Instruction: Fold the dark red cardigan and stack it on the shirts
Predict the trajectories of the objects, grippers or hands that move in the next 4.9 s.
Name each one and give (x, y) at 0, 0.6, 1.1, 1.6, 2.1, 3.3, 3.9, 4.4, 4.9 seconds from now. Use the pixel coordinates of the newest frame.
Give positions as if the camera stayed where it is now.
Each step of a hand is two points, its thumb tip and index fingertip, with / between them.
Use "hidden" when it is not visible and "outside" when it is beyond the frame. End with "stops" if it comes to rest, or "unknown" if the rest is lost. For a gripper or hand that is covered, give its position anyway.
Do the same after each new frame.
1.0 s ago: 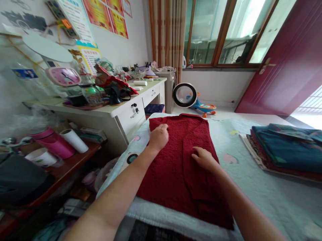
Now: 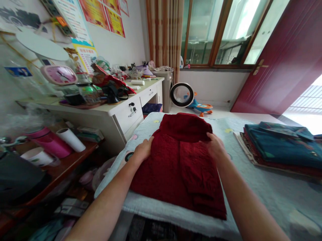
dark red cardigan: (179, 157) (181, 157) (183, 157) (190, 157) (190, 156) (184, 152) (187, 153) stops
left hand: (150, 147)/(153, 138) (149, 155)/(152, 154) (156, 156)/(158, 153) (177, 167)/(178, 159) (180, 165)/(181, 165) (174, 159)/(173, 149) (176, 170)/(178, 160) (160, 167)/(163, 159) (161, 174)/(163, 164)
right hand: (206, 134)/(205, 133) (215, 137)/(217, 134) (220, 135)/(221, 132) (235, 136)/(239, 131) (229, 138)/(239, 131) (190, 168)/(191, 156) (204, 177)/(202, 163) (195, 178)/(190, 170) (177, 188)/(169, 186)

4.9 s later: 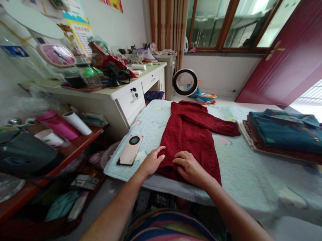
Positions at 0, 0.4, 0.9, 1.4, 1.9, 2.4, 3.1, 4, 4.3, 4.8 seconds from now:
left hand: (163, 155)/(165, 147) (164, 162)/(165, 151) (164, 174)/(164, 154) (154, 174)/(161, 169) (167, 145)/(170, 144) (174, 134)/(174, 134) (176, 117)/(177, 116) (176, 109)/(173, 104) (176, 107)/(173, 105) (177, 104)/(176, 104)
right hand: (178, 166)/(171, 165) (180, 176)/(172, 168) (177, 164)/(173, 162) (177, 172)/(172, 171) (179, 152)/(175, 150) (192, 129)/(188, 128) (215, 119)/(217, 116) (226, 114)/(229, 109) (202, 115)/(203, 109) (196, 121)/(197, 118)

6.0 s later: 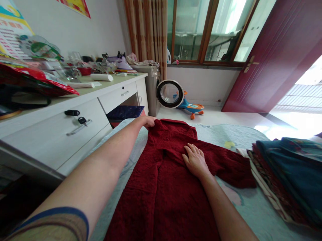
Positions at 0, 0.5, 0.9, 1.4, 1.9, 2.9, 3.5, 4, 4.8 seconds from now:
dark red cardigan: (169, 173) (169, 172) (169, 172) (169, 171) (169, 173) (169, 172) (170, 175) (169, 176) (170, 180)
right hand: (183, 154)/(184, 147) (183, 154)/(184, 147) (183, 154)/(184, 147) (183, 154)/(184, 146) (183, 154)/(184, 147) (183, 154)/(183, 147) (186, 152)/(186, 146) (217, 153)/(218, 147) (230, 154)/(226, 155)

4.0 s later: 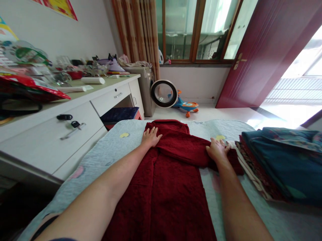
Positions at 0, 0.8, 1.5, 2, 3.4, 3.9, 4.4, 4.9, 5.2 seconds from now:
dark red cardigan: (165, 171) (166, 175) (163, 190) (158, 206) (150, 236) (157, 222) (161, 199) (163, 186) (163, 181)
left hand: (162, 134)/(156, 128) (162, 135)/(157, 129) (162, 144)/(160, 137) (147, 154)/(150, 152) outside/(134, 226) outside/(122, 229) (153, 151)/(157, 144) (159, 136)/(158, 132) (159, 137)/(156, 132)
right hand: (209, 146)/(210, 141) (219, 145)/(216, 148) (193, 151)/(190, 150) (143, 221)/(136, 192) outside/(163, 233) (182, 185)/(177, 183) (173, 170)/(171, 165) (169, 164)/(168, 159) (176, 161)/(173, 164)

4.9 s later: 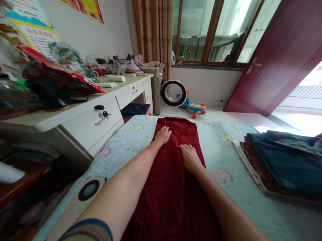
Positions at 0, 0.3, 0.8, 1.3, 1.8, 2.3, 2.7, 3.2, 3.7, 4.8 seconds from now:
dark red cardigan: (174, 171) (174, 167) (174, 168) (174, 168) (174, 168) (174, 169) (174, 166) (174, 166) (174, 161) (173, 161)
left hand: (170, 131)/(169, 128) (170, 132)/(167, 127) (169, 131)/(167, 127) (167, 129)/(166, 127) (170, 132)/(167, 127) (173, 134)/(169, 129) (173, 135)/(169, 129) (172, 131)/(168, 126) (167, 122)/(162, 119) (168, 128)/(168, 124)
right hand: (179, 154)/(178, 150) (185, 153)/(182, 155) (185, 152)/(182, 153) (190, 152)/(187, 152) (186, 151)/(183, 149) (188, 154)/(185, 154) (182, 148)/(177, 140) (171, 160)/(173, 147) unknown

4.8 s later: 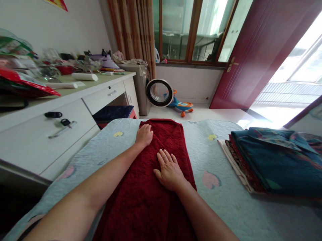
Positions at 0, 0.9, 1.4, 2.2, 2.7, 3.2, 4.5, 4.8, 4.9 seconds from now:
dark red cardigan: (155, 173) (158, 180) (159, 176) (158, 171) (158, 171) (157, 171) (156, 169) stops
left hand: (152, 131)/(151, 127) (170, 164)/(172, 153) (173, 169)/(172, 155) (173, 170)/(172, 156) (173, 170)/(172, 156) (143, 150)/(142, 143) (139, 154)/(143, 144) stops

